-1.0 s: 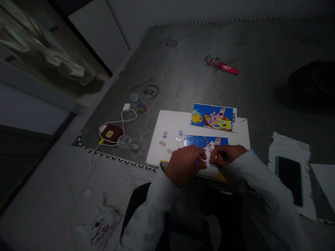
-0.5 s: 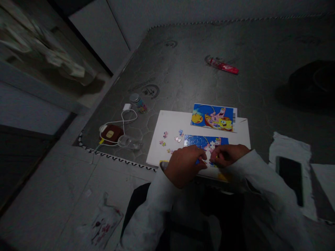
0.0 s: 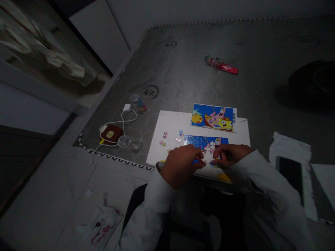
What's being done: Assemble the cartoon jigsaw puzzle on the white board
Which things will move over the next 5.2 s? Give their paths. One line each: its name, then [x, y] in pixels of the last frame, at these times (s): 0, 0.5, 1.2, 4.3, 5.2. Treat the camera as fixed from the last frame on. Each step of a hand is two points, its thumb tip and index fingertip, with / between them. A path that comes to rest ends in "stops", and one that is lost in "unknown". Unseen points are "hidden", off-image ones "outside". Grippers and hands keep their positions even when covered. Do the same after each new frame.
left hand: [201, 165]/[201, 159] [202, 165]/[201, 160] [168, 147]/[169, 144] [157, 138]/[160, 138] [159, 140]/[161, 140]

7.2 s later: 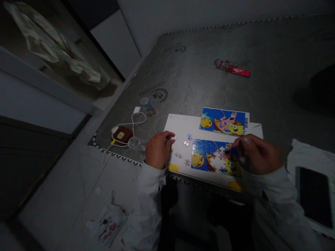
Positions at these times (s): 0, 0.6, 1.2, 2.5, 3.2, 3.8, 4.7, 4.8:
pink jigsaw piece: hidden [175, 139] [206, 142] [223, 151] [217, 149] [218, 151] [224, 153] [224, 153]
left hand: [172, 140]/[174, 137] [172, 140]/[174, 139] [203, 145]/[208, 141] [216, 152]/[226, 145] [211, 145]/[214, 142] [219, 155]/[223, 145] [221, 156]/[222, 150] [221, 155]/[221, 149]
right hand: [240, 136]/[231, 147] [228, 140]/[223, 149] [217, 145]/[214, 144] [220, 147]/[221, 149] [215, 151]/[216, 153] [219, 152]/[214, 155] [226, 150]/[222, 150] [226, 150]/[222, 151]

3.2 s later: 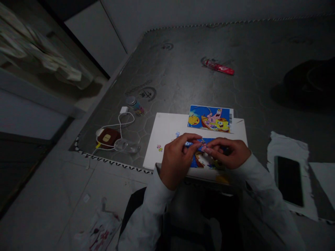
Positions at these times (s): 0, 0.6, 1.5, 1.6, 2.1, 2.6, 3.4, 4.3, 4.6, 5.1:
pink jigsaw piece: [204, 146] [205, 147] [210, 150] [210, 149] [209, 150] [208, 153] stops
left hand: [198, 143]/[201, 139] [206, 152]/[209, 142] [208, 152]/[209, 147] [208, 152]/[208, 145] [201, 152]/[207, 151] [203, 155]/[206, 154] [205, 151]/[208, 152] [206, 155]/[208, 150] [208, 157]/[208, 150] [206, 156]/[207, 153]
right hand: [202, 149]/[204, 150] [205, 149]/[201, 152] [213, 146]/[210, 147] [212, 146]/[210, 147] [207, 154]/[213, 156] [207, 155]/[215, 157] [210, 159]/[210, 160] [212, 154]/[211, 154] stops

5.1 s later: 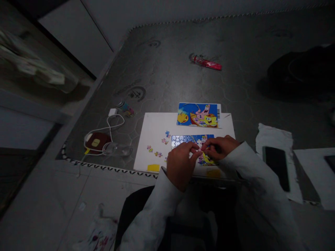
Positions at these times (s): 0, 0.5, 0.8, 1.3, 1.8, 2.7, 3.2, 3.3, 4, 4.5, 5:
pink jigsaw piece: [200, 149] [197, 151] [198, 150] [198, 150] [199, 150] hidden hidden hidden [153, 140] stops
pale pink and white jigsaw piece: [164, 141] [164, 141] [164, 141] [164, 141] [164, 141] [164, 141] [166, 142] [166, 141] [186, 144] [185, 140] [193, 145]
left hand: [197, 153]/[198, 150] [195, 155]/[196, 150] [202, 161]/[198, 153] [204, 158]/[197, 155] [195, 152]/[196, 155] [159, 140]/[156, 142] [166, 144]/[165, 141] [167, 144]/[165, 140] [185, 145]/[185, 142] [181, 141]/[187, 137] [189, 146]/[193, 144]

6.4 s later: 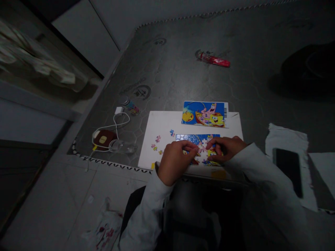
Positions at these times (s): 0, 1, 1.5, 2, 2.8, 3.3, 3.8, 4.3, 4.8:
pale pink and white jigsaw piece: [199, 147] [198, 148] [194, 149] [194, 149] [205, 144] [206, 143] [207, 142] [206, 143] [205, 144]
left hand: [197, 149]/[198, 151] [193, 149]/[193, 149] [187, 151]/[189, 151] [188, 151]/[189, 151] [204, 151]/[204, 143] [205, 146]/[203, 141] [206, 147]/[205, 140] [201, 153]/[200, 147] [199, 152]/[197, 146]
right hand: [209, 156]/[208, 150] [199, 148]/[206, 151] [198, 152]/[202, 154] [198, 151]/[202, 154] [204, 140]/[208, 145] [209, 138]/[213, 142] [209, 137]/[209, 140] stops

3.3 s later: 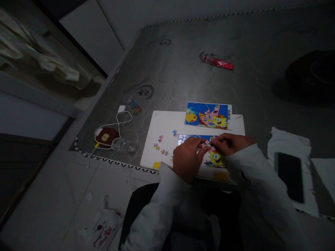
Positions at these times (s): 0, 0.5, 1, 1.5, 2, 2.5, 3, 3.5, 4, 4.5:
pale pink and white jigsaw piece: [208, 144] [209, 143] [208, 145] [207, 146] [206, 147] [206, 149] [205, 148] stops
left hand: [207, 147]/[205, 142] [209, 148]/[208, 142] [203, 154]/[202, 148] [201, 154]/[199, 147] [200, 155]/[199, 145] [203, 154]/[202, 147] [199, 152]/[199, 143] [196, 149]/[196, 142] stops
right hand: [212, 139]/[215, 143] [212, 139]/[212, 142] [210, 141]/[210, 142] [210, 141]/[211, 144] [209, 145]/[211, 146] [209, 148]/[210, 147] [205, 147]/[210, 146] [200, 148]/[206, 146] [203, 145]/[209, 145] [206, 145]/[210, 146]

